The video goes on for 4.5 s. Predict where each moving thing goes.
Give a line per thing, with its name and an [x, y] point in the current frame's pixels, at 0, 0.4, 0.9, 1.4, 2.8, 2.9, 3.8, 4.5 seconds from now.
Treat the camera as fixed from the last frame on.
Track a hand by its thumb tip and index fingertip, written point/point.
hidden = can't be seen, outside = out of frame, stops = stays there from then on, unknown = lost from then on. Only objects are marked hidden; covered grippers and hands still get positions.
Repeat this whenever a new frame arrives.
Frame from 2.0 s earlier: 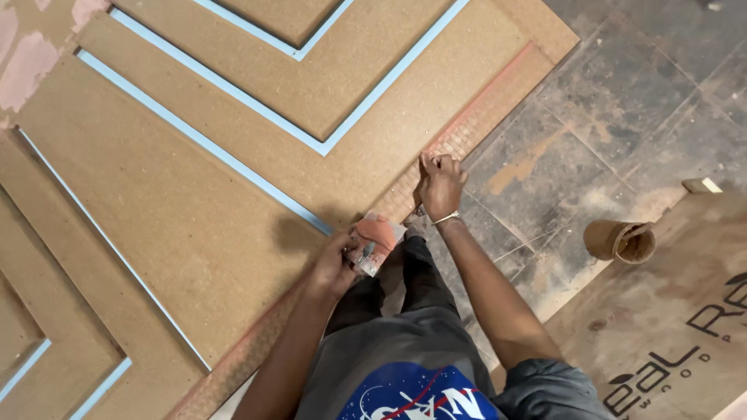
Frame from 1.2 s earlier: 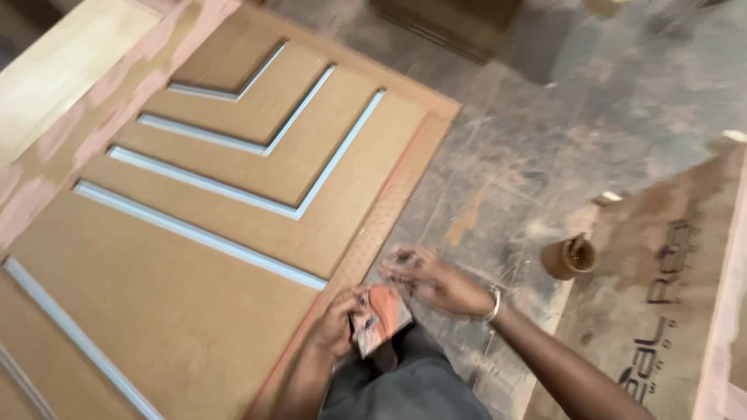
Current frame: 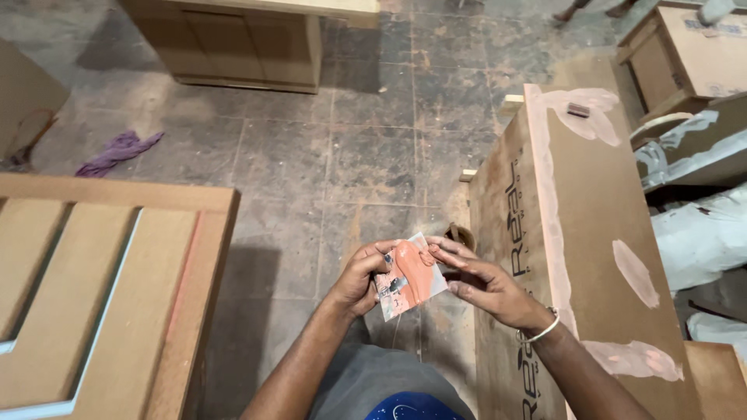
metal scraper blade with orange putty: [410, 276] [424, 174] [445, 89] [467, 49] [462, 64] [460, 65] [443, 67] [456, 83]
left hand: [388, 267]/[412, 249] [404, 162]/[424, 149] [434, 78]/[447, 75] [453, 40]/[463, 34] [450, 51]/[462, 50] [447, 52]/[460, 51] [431, 59]/[443, 51] [440, 71]/[451, 62]
right hand: [451, 287]/[431, 252] [445, 176]/[433, 133] [479, 55]/[466, 46] [497, 13]/outside [485, 54]/[466, 30] [482, 56]/[464, 35] [481, 61]/[468, 36] [480, 66]/[475, 23]

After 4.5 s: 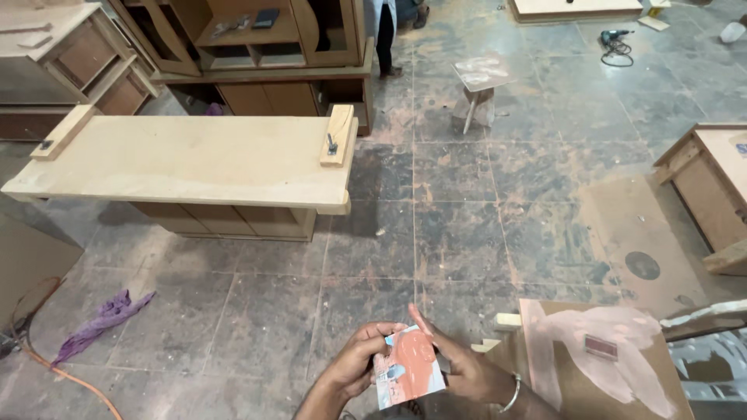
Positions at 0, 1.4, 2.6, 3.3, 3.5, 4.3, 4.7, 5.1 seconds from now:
metal scraper blade with orange putty: [407, 366] [407, 362] [402, 346] [371, 333] [341, 367] outside outside outside
left hand: [386, 348]/[403, 330] [384, 344]/[402, 333] [387, 326]/[412, 313] [349, 322]/[370, 301] [313, 354]/[332, 330] outside outside outside
right hand: [430, 373]/[417, 316] [418, 367]/[395, 341] [438, 355]/[417, 325] [426, 349]/[406, 329] [376, 350]/[341, 316] outside outside outside

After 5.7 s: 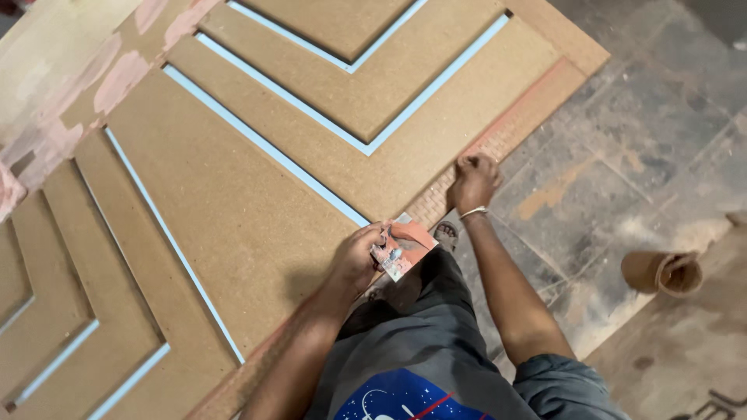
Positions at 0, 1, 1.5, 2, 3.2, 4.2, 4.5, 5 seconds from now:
metal scraper blade with orange putty: [403, 246] [398, 257] [388, 283] [369, 278] [397, 251] [395, 262] [388, 278] [382, 292]
left hand: [382, 232]/[395, 222] [375, 250]/[386, 233] [371, 264]/[391, 248] [360, 260]/[378, 250] [376, 241]/[386, 231] [374, 247]/[386, 236] [374, 267]/[394, 253] [368, 276]/[390, 266]
right hand: [458, 168]/[458, 164] [466, 175]/[468, 171] [429, 292]/[398, 263] [416, 301]/[394, 277] [484, 168]/[483, 165] [444, 239]/[430, 214] [449, 302]/[410, 280] [423, 329]/[405, 296]

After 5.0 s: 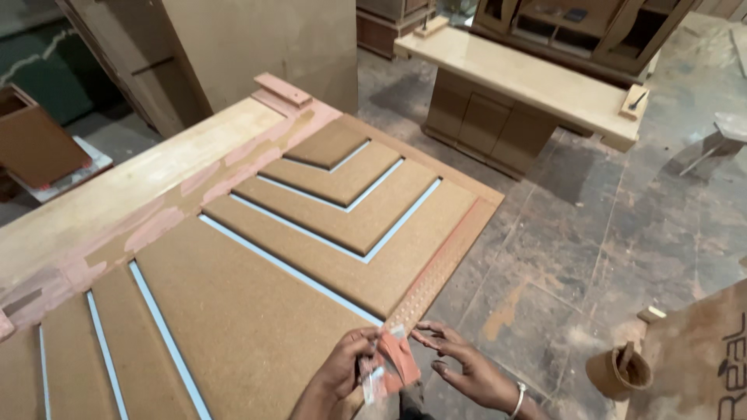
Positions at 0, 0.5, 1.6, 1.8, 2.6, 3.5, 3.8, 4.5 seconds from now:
metal scraper blade with orange putty: [389, 364] [386, 370] [398, 392] [399, 394] [392, 384] [388, 379] [383, 372] [380, 374]
left hand: [374, 350]/[391, 338] [375, 351]/[391, 343] [384, 370]/[404, 363] [386, 369]/[409, 368] [378, 362]/[397, 357] [372, 359]/[392, 350] [367, 356]/[385, 344] [365, 358]/[378, 351]
right hand: [431, 368]/[411, 338] [422, 377]/[403, 343] [424, 377]/[406, 348] [421, 383]/[401, 357] [421, 384]/[399, 348] [424, 386]/[402, 345] [427, 379]/[407, 347] [427, 379]/[405, 364]

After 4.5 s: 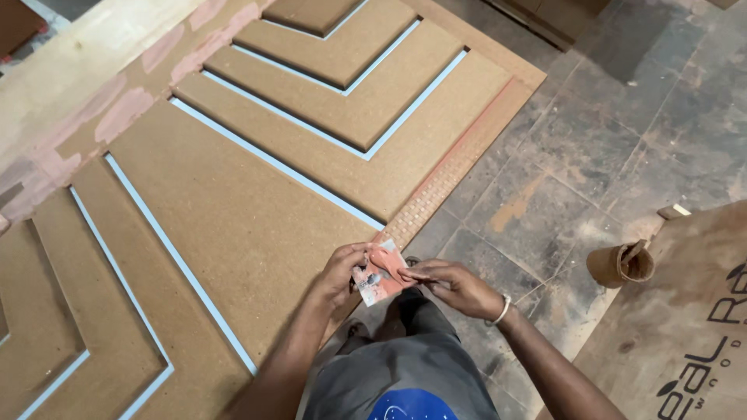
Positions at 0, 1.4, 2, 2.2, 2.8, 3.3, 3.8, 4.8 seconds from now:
metal scraper blade with orange putty: [382, 272] [389, 253] [381, 255] [382, 253] [375, 262] [407, 260] [437, 257] [458, 288]
left hand: [366, 257]/[380, 250] [365, 243]/[372, 234] [360, 247]/[369, 239] [361, 246]/[370, 237] [357, 255]/[366, 244] [391, 248]/[404, 232] [421, 240]/[441, 223] [435, 277]/[458, 261]
right hand: [428, 284]/[406, 269] [425, 210]/[424, 209] [427, 204]/[425, 203] [426, 206]/[425, 200] [414, 218]/[407, 209] [476, 243]/[435, 235] [503, 263]/[479, 223] [546, 301]/[522, 275]

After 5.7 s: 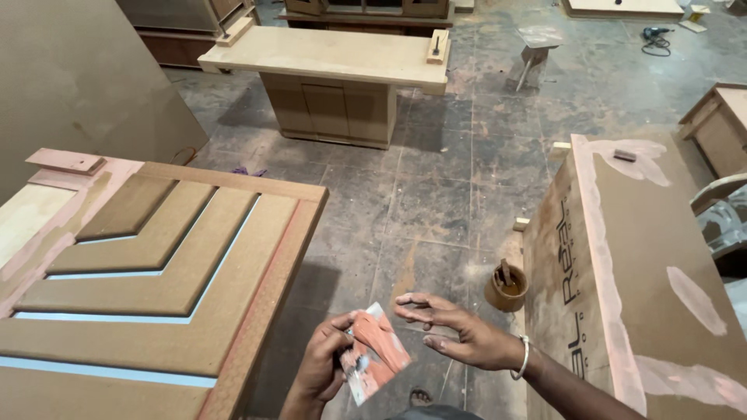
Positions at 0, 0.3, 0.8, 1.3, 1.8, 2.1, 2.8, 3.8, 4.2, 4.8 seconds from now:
metal scraper blade with orange putty: [372, 354] [430, 363] [430, 354] [415, 337] [431, 350] [432, 350] [406, 338] [432, 338] [422, 327] [437, 324]
left hand: [352, 340]/[370, 320] [405, 340]/[424, 331] [414, 327]/[425, 326] [396, 321]/[409, 309] [412, 327]/[426, 319] [411, 329]/[424, 323] [389, 326]/[400, 314] [412, 319]/[423, 302] [404, 312]/[412, 295] [410, 310]/[419, 292]
right hand: [426, 348]/[396, 315] [454, 330]/[419, 305] [462, 328]/[425, 315] [466, 316]/[434, 297] [451, 329]/[425, 307] [447, 341]/[423, 325] [487, 354]/[449, 345] [474, 326]/[454, 299] [470, 322]/[454, 302] [458, 299]/[436, 276]

